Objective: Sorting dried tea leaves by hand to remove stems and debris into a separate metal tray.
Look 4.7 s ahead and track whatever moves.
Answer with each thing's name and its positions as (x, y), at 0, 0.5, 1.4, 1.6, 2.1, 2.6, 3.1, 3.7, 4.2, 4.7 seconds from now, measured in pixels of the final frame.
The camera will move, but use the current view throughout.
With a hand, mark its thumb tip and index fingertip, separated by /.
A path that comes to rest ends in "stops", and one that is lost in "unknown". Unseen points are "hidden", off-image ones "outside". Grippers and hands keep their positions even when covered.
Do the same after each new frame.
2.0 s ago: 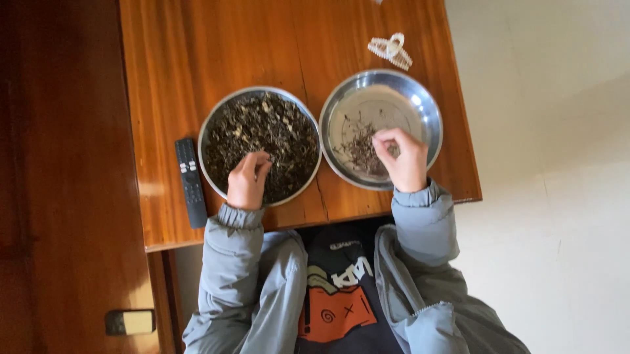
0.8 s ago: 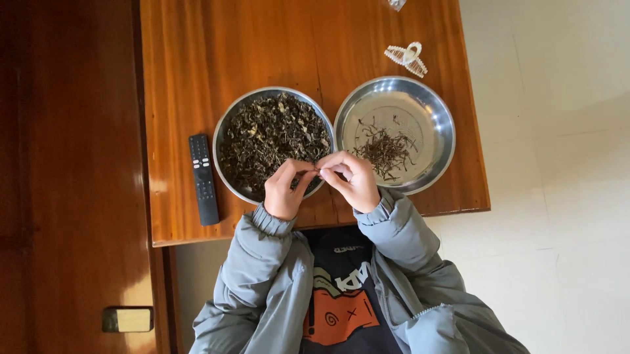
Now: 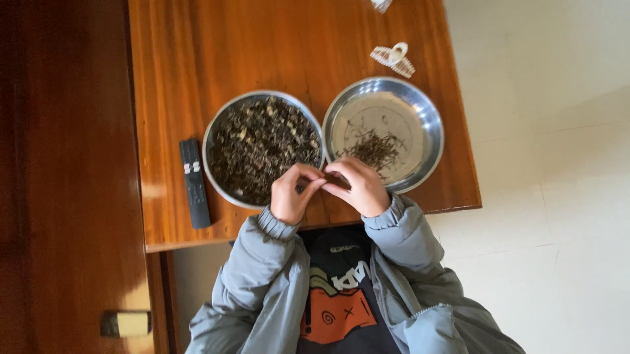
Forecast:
left hand: (324, 177)/(316, 177) (323, 181)/(313, 180) (277, 139)/(272, 126) (278, 139)/(275, 125) (278, 131)/(279, 125) (287, 139)/(279, 142) (330, 167)/(323, 169) (276, 172)/(271, 169) (264, 158)/(263, 157) (262, 151)/(263, 157)
right hand: (325, 181)/(327, 170) (323, 180)/(319, 180) (359, 152)/(361, 146) (356, 153)/(358, 148) (353, 156)/(354, 151) (341, 160)/(343, 155) (331, 166)/(329, 162) (362, 147)/(363, 142) (354, 151)/(355, 147) (352, 152)/(353, 148)

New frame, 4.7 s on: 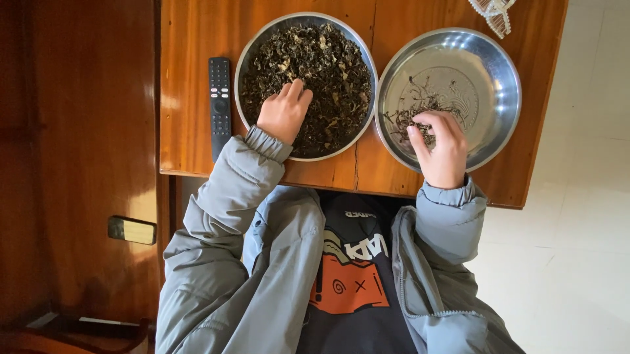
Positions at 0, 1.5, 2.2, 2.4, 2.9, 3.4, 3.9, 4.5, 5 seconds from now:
dried tea leaf with stem: hidden hidden (360, 127) (378, 131) hidden hidden hidden hidden hidden
left hand: (305, 97)/(306, 104) (311, 106)/(308, 104) (358, 129)/(356, 128) (376, 136)/(371, 135) (305, 140)/(308, 95) (305, 128)/(314, 95) (307, 121)/(314, 94) (304, 111)/(308, 94) (299, 83)/(301, 59)
right hand: (412, 124)/(415, 120) (385, 134)/(386, 128) (379, 134)/(379, 129) (380, 135)/(380, 132) (422, 123)/(423, 120) (428, 123)/(428, 121) stops

